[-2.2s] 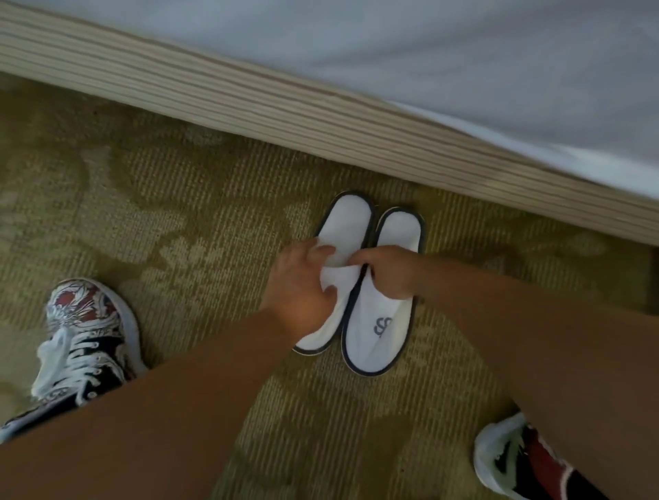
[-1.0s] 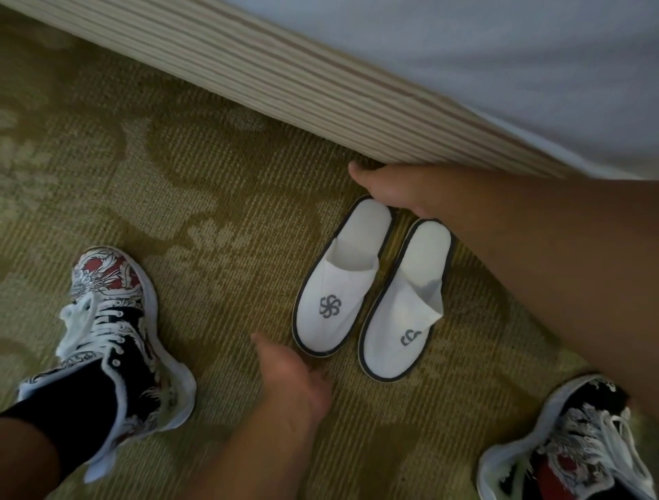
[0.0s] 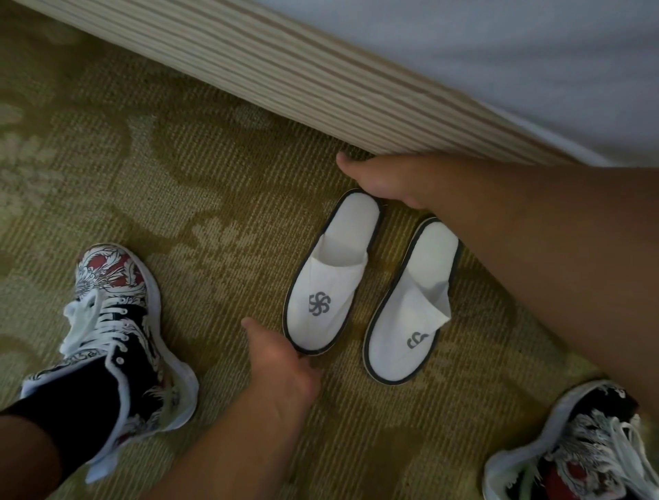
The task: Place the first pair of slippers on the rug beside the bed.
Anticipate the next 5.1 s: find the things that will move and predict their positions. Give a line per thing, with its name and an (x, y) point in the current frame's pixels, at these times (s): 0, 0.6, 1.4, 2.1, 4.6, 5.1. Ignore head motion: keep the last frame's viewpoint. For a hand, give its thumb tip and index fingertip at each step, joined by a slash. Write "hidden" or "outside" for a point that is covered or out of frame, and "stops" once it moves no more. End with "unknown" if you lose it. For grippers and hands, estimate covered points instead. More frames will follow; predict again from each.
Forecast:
white slipper with dark trim: (412, 301) (412, 301) (401, 307) (385, 299) (378, 293) (377, 294)
left hand: (254, 305)/(296, 315) (272, 313)/(307, 322) (323, 331)/(363, 355) (308, 333)/(345, 364) (262, 319)/(306, 316) (242, 304)/(288, 317)
right hand: (332, 152)/(362, 156) (350, 159)/(375, 154) (417, 185)/(443, 191) (386, 169)/(407, 184) (365, 166)/(382, 165) (339, 150)/(366, 145)

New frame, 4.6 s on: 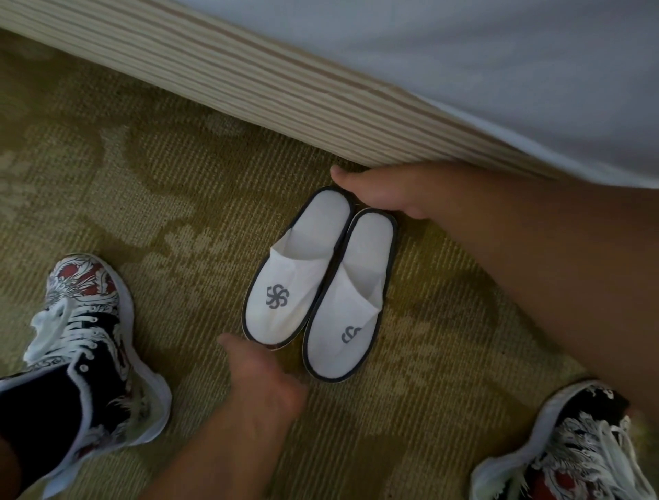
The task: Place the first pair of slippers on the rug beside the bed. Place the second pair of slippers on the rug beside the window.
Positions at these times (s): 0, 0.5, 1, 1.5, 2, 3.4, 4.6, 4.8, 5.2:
white slipper with dark trim: (297, 268) (293, 269) (293, 268) (294, 269) (293, 269) (310, 284) (310, 284) hidden hidden
white slipper with dark trim: (351, 296) (349, 296) (349, 295) (350, 296) (350, 296) (375, 324) (375, 324) hidden hidden
left hand: (230, 325)/(280, 322) (209, 311)/(262, 323) (214, 308)/(263, 322) (214, 310)/(259, 326) (213, 305)/(265, 316) (233, 315)/(316, 303) unknown
right hand: (329, 167)/(353, 166) (302, 152)/(335, 147) (300, 156)/(338, 156) (303, 163)/(340, 163) (298, 159)/(339, 157) (302, 183)/(352, 191) unknown

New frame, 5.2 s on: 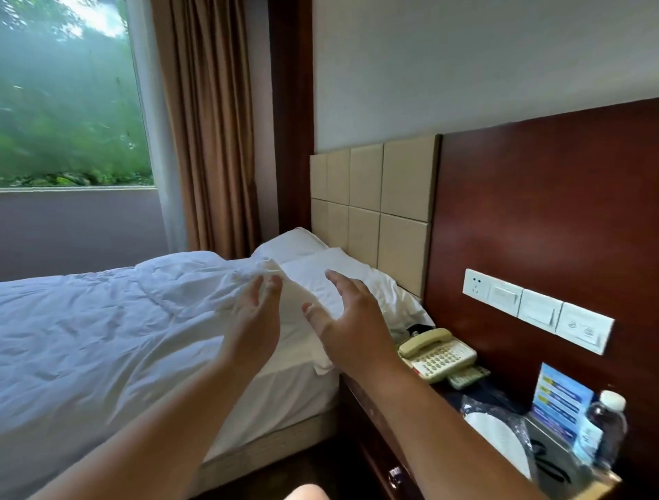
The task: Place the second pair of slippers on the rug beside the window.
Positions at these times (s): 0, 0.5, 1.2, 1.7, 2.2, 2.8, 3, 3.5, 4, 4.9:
all-white slipper with flower logo: (501, 446) (501, 446) (498, 492) (424, 370) (368, 363) (362, 363) (358, 359) (365, 373) (364, 314) (347, 305)
left hand: (272, 272)/(271, 274) (426, 380)/(399, 347) (455, 430)/(432, 393) (447, 395)/(437, 387) (359, 370)/(361, 346) (332, 348)/(331, 306) (326, 346)/(338, 310) (357, 367)/(355, 347) (364, 361)/(365, 315) (347, 305)/(341, 327)
right hand: (306, 300)/(327, 267) (430, 380)/(445, 352) outside/(538, 468) (417, 406)/(418, 376) (364, 363)/(392, 328) (383, 348)/(399, 311) (397, 347)/(395, 318) (398, 338)/(389, 324) (368, 337)/(389, 307) (356, 340)/(359, 307)

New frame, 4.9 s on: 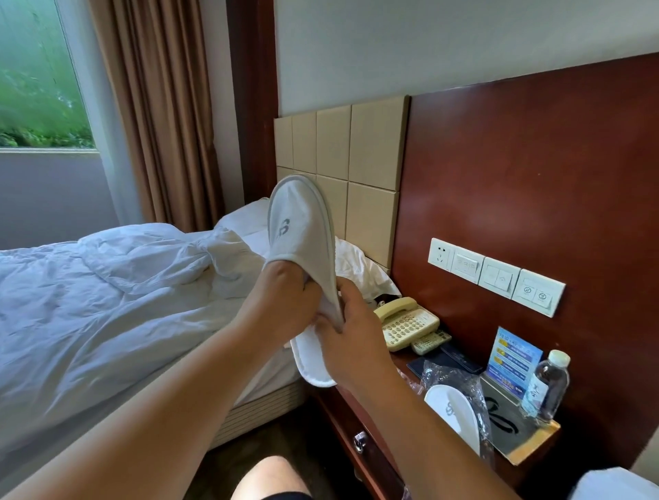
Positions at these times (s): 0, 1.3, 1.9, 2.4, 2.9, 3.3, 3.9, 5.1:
all-white slipper with flower logo: (305, 276) (328, 341) (327, 348) (240, 311) (154, 312) (89, 317) (52, 307) (19, 347)
all-white slipper with flower logo: (453, 428) (454, 457) (445, 400) (313, 317) (179, 314) (102, 315) (7, 270) outside
left hand: (307, 277)/(299, 301) (335, 345)/(330, 338) (358, 364)/(333, 352) (320, 290)/(267, 273) (189, 271)/(178, 252) (147, 268)/(135, 260) (80, 247)/(96, 239) (62, 276)/(56, 295)
right hand: (316, 314)/(319, 279) (456, 443)/(469, 430) (452, 372)/(450, 371) (334, 278)/(338, 281) (260, 258)/(276, 230) (248, 258)/(230, 219) (136, 303)/(146, 268) (104, 261)/(108, 245)

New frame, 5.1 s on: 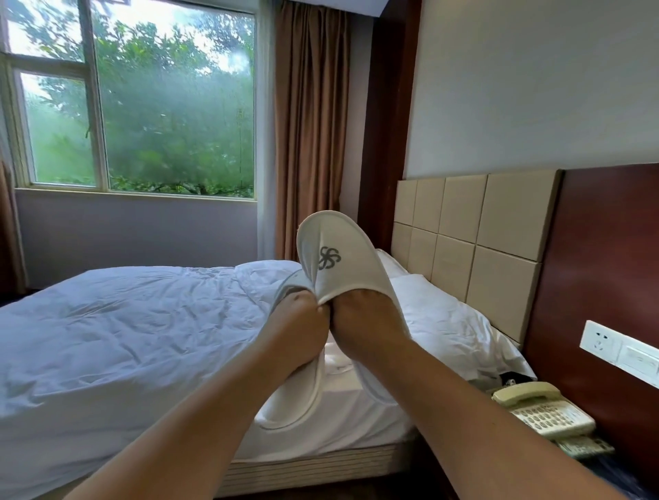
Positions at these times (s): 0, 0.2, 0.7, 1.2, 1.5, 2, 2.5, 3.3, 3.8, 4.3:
all-white slipper with flower logo: (292, 348) (291, 344) (288, 335) (299, 322) (297, 325) (324, 357) (308, 384) (274, 388) (253, 360) (242, 287)
all-white slipper with flower logo: (350, 301) (352, 309) (371, 311) (368, 316) (366, 318) (373, 312) (328, 310) (295, 307) (256, 275) (246, 228)
right hand: (334, 298)/(331, 286) (335, 300)/(341, 313) (359, 325)/(369, 325) (347, 319)/(348, 320) (322, 332)/(339, 324) (335, 315)/(341, 313) (319, 352)/(304, 331) (263, 342)/(265, 345) (241, 315)/(248, 322) (235, 249)/(236, 255)

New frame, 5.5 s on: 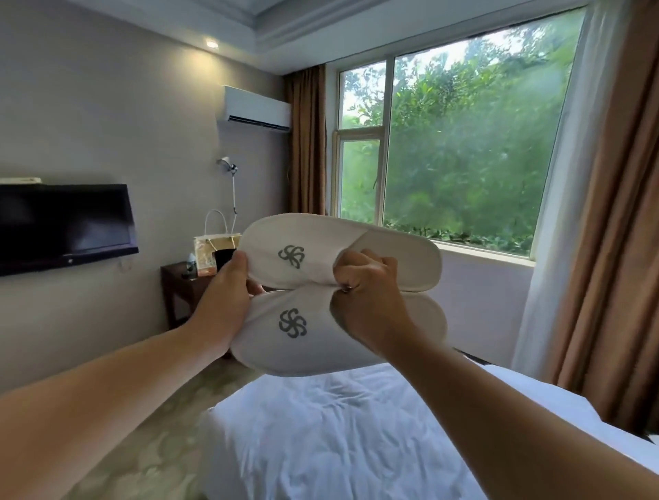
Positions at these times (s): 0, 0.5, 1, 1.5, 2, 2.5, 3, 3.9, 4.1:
all-white slipper with flower logo: (335, 332) (228, 298) (176, 266) (168, 241) (162, 234) (176, 226) (216, 219) (281, 209) (292, 211)
all-white slipper with flower logo: (340, 254) (227, 243) (174, 226) (162, 211) (158, 208) (176, 204) (218, 199) (286, 192) (298, 194)
left hand: (236, 249)/(257, 284) (146, 248)/(170, 269) (109, 231)/(130, 249) (107, 218)/(125, 234) (112, 215)/(126, 226) (144, 208)/(154, 217) (191, 200)/(199, 210) (273, 193)/(279, 201) (286, 195)/(291, 202)
right hand: (346, 295)/(346, 292) (228, 270)/(226, 273) (177, 247)/(178, 249) (167, 225)/(165, 227) (159, 220)/(156, 221) (175, 214)/(169, 214) (218, 209)/(214, 209) (280, 201)/(276, 200) (291, 202)/(289, 202)

